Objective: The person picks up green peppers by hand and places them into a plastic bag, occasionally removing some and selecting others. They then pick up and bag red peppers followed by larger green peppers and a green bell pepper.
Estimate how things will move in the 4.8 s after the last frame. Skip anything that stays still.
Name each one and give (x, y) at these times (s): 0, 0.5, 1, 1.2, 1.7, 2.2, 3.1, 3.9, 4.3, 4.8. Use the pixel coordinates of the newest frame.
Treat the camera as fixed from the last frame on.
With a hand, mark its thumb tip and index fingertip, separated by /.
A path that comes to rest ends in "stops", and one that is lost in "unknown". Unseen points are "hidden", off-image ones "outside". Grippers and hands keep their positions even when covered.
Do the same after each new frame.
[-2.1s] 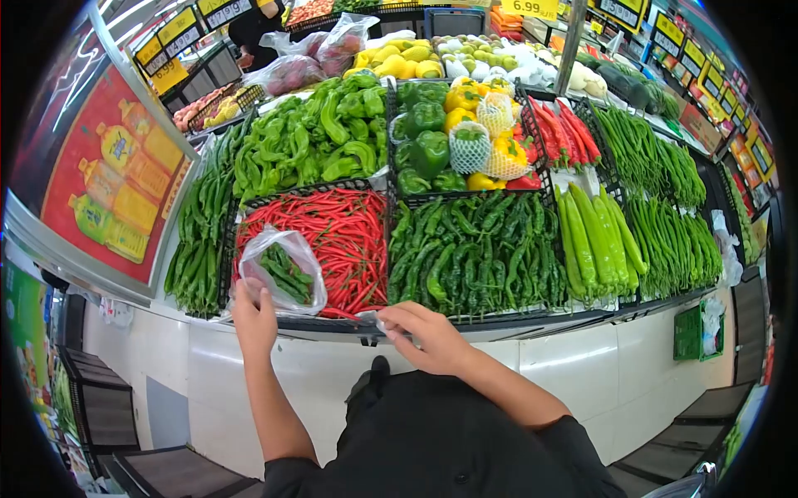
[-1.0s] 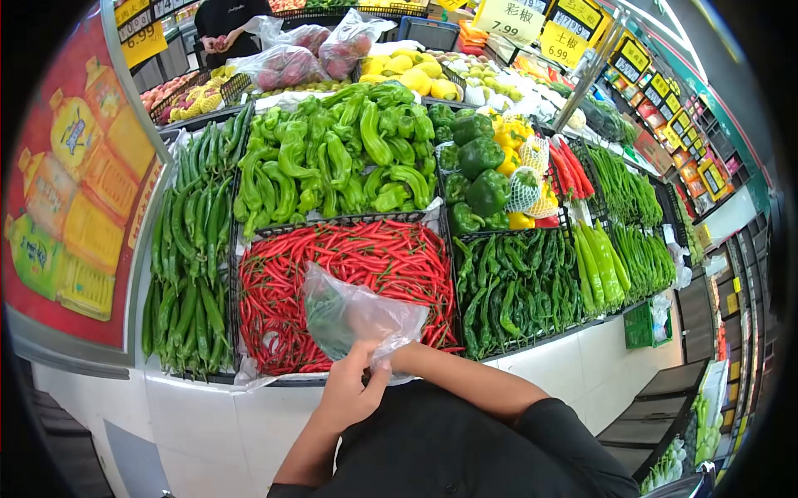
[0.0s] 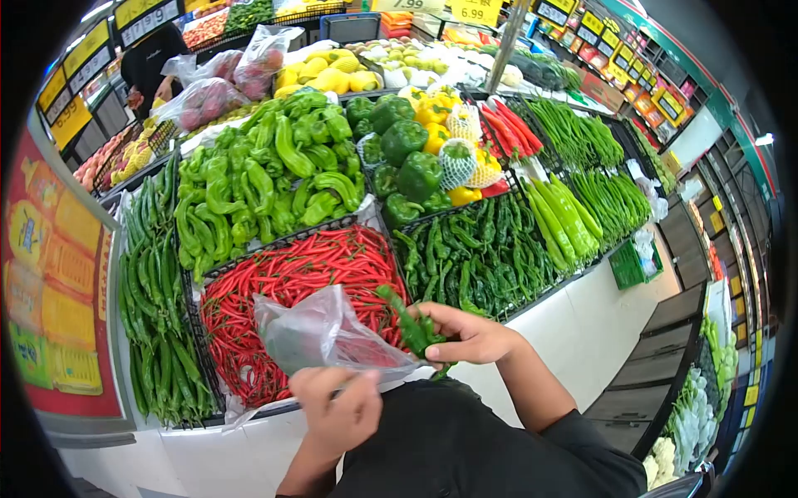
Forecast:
clear plastic bag: (324, 339) (344, 343) stops
handful of dark green peppers: (415, 327) (505, 322) (550, 306) (537, 281) (528, 286) hidden hidden hidden hidden hidden
left hand: (372, 387)/(365, 371) (510, 325)/(497, 313) (547, 282)/(539, 284) (531, 264)/(515, 256) (524, 287)/(519, 272) (530, 293)/(531, 278) (521, 311)/(522, 295) (524, 310)/(526, 293) (529, 310)/(529, 293) (528, 331)/(526, 313)
right hand: (426, 356)/(401, 318) (519, 345)/(509, 320) (564, 322)/(557, 313) (544, 292)/(535, 290) (531, 290)/(529, 288) (586, 253)/(577, 251) (554, 254)/(556, 251) (558, 258)/(562, 252) (561, 270)/(563, 266) (560, 266)/(560, 252)

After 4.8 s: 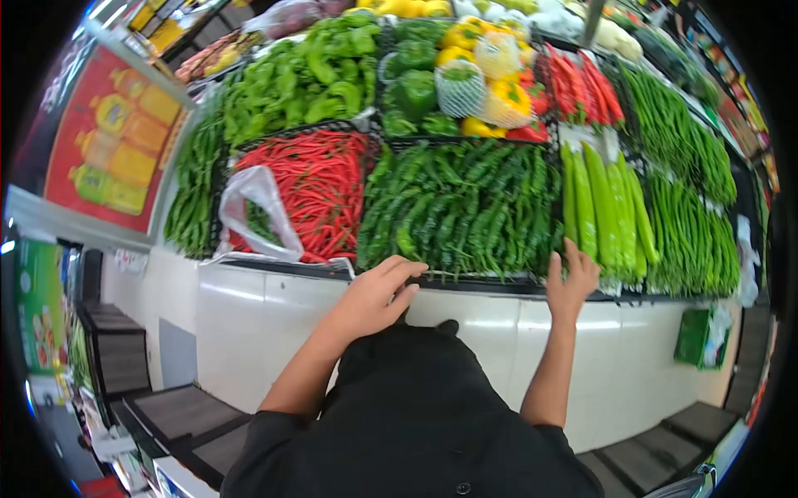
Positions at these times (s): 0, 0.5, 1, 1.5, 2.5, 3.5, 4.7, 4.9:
clear plastic bag: (258, 214) (258, 214) (251, 211) (234, 212) (286, 209) (300, 224) (300, 204) (317, 199)
long green pepper: hidden hidden hidden hidden hidden hidden (291, 204) (318, 207)
wrinkled dark green pepper: hidden hidden hidden hidden hidden hidden (286, 194) (322, 196)
left hand: (413, 289)/(423, 269) (238, 245)/(235, 228) (239, 251)/(237, 247) (243, 268)/(241, 259) (249, 189)/(251, 184) (240, 161)/(243, 168) (262, 213)/(260, 189) (279, 212)/(278, 191)
right hand: (555, 257)/(566, 240) (481, 257)/(482, 234) (265, 232)/(259, 217) (216, 202)/(236, 190) (235, 181)/(253, 162) (258, 203)/(271, 188) (292, 183)/(308, 179) (345, 187)/(349, 187)

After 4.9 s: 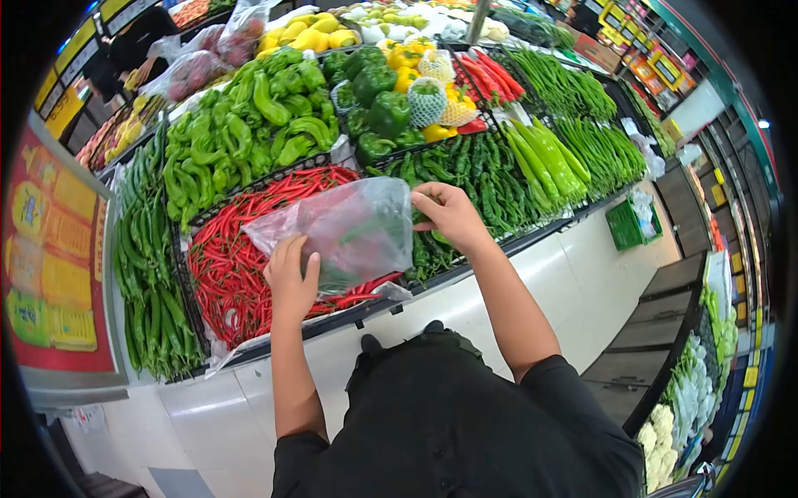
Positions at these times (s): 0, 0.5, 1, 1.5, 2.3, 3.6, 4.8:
long green pepper: (380, 228) (505, 216) (504, 257) (511, 251) (506, 227) (499, 211) hidden
wrinkled dark green pepper: (389, 212) (521, 202) (521, 230) (542, 196) (531, 191) hidden hidden
left hand: (315, 259)/(303, 236) (472, 281)/(473, 263) (511, 247)/(511, 253) (523, 241)/(517, 238) (516, 229)/(508, 223) (504, 194)/(496, 194) (475, 237)/(478, 232)
right hand: (412, 195)/(407, 197) (549, 230)/(544, 222) (537, 263)/(529, 253) (541, 222)/(536, 205) (538, 214)/(536, 202) (532, 220)/(528, 212) (535, 223)/(529, 207)

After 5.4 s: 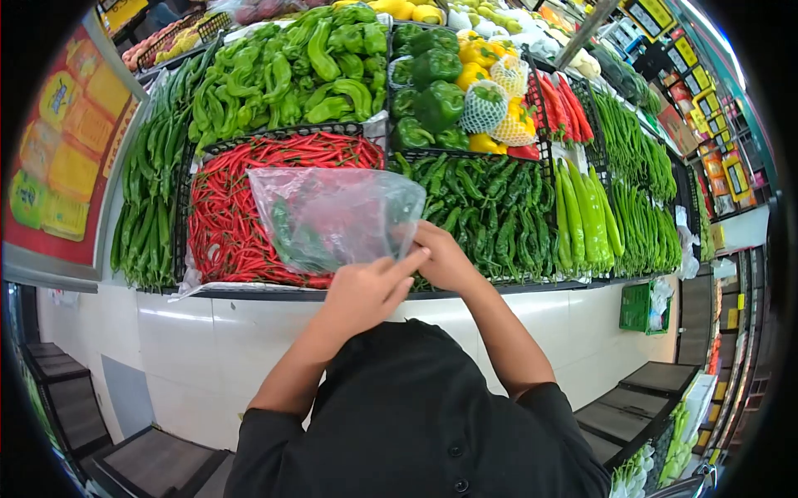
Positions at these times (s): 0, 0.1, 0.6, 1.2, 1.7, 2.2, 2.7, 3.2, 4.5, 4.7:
clear plastic bag: (339, 218) (338, 217) (346, 224) (348, 212) (375, 209) (368, 226) (329, 223) (314, 223) (277, 225) (277, 225)
curved green pepper: hidden hidden hidden (295, 198) (344, 203) (343, 227) (352, 226) (369, 252) (346, 228) (391, 246)
thick dark green pepper: hidden hidden hidden (321, 187) (355, 172) (344, 192) (397, 211) (466, 179) (392, 240) (438, 260)
left hand: (405, 280)/(418, 250) (387, 273)/(397, 249) (276, 234)/(272, 232) (278, 221)/(278, 225) (298, 221)/(304, 221) (300, 192)/(301, 193) (234, 188)/(241, 184) (232, 197)/(241, 198) (331, 238)/(325, 205) (380, 254)/(388, 231)
right hand: (408, 249)/(396, 232) (379, 248)/(367, 225) (303, 244)/(297, 218) (302, 207)/(319, 180) (333, 173)/(346, 171) (328, 214)/(335, 174) (361, 223)/(365, 210) (420, 170)/(429, 163) (374, 231)/(372, 219) (415, 252)/(414, 239)

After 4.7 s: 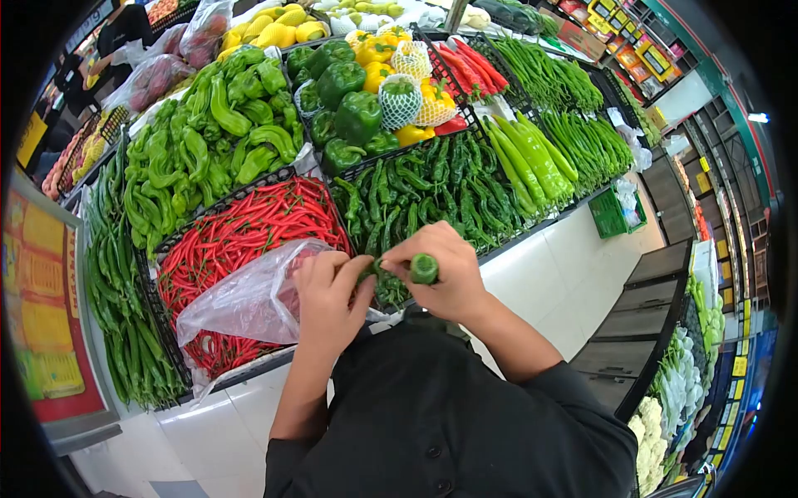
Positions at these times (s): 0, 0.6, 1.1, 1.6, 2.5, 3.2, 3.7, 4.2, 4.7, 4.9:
curved green pepper: (378, 276) (395, 215) (372, 183) (382, 180) (404, 166) hidden hidden hidden hidden hidden
thick dark green pepper: (424, 269) (462, 245) (483, 234) (482, 242) (467, 202) (511, 190) (492, 179) (424, 194) (401, 171) (411, 167)
left hand: (367, 284)/(365, 261) (385, 219)/(399, 219) (370, 190)/(348, 186) (375, 188)/(353, 183) (452, 240)/(437, 214) (366, 193)/(389, 187) (399, 190)/(404, 180) (412, 190)/(408, 181) (404, 163)/(393, 149) (411, 166)/(401, 151)
right hand: (400, 270)/(395, 261) (428, 247)/(439, 242) (462, 237)/(470, 229) (464, 243)/(470, 234) (495, 172)/(464, 178) (519, 173)/(503, 186) (491, 177)/(476, 175) (438, 233)/(427, 209) (445, 248)/(431, 234) (445, 257)/(432, 245)

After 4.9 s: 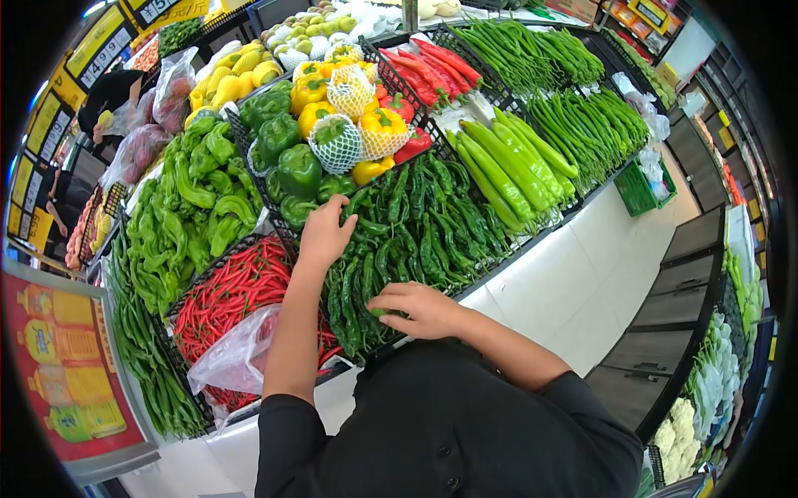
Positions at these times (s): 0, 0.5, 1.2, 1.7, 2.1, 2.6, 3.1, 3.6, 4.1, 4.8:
clear plastic bag: (239, 354) (239, 354) (239, 354) (239, 354) (239, 354) (246, 362) (244, 382) (462, 406) (472, 463) outside
left hand: (354, 217)/(342, 203) (348, 215)/(342, 205) (329, 291)/(321, 276) (350, 324)/(337, 312) (280, 371)/(264, 356) (263, 377)/(249, 376) (252, 392)/(244, 383) (467, 453)/(468, 449) (412, 451)/(416, 456) outside
right hand: (386, 320)/(373, 308) (380, 321)/(367, 311) (408, 272)/(398, 255) (389, 292)/(377, 273) (368, 318)/(354, 300) (305, 370)/(287, 352) (323, 391)/(313, 344) (468, 382)/(479, 350) (521, 466)/(522, 457) outside

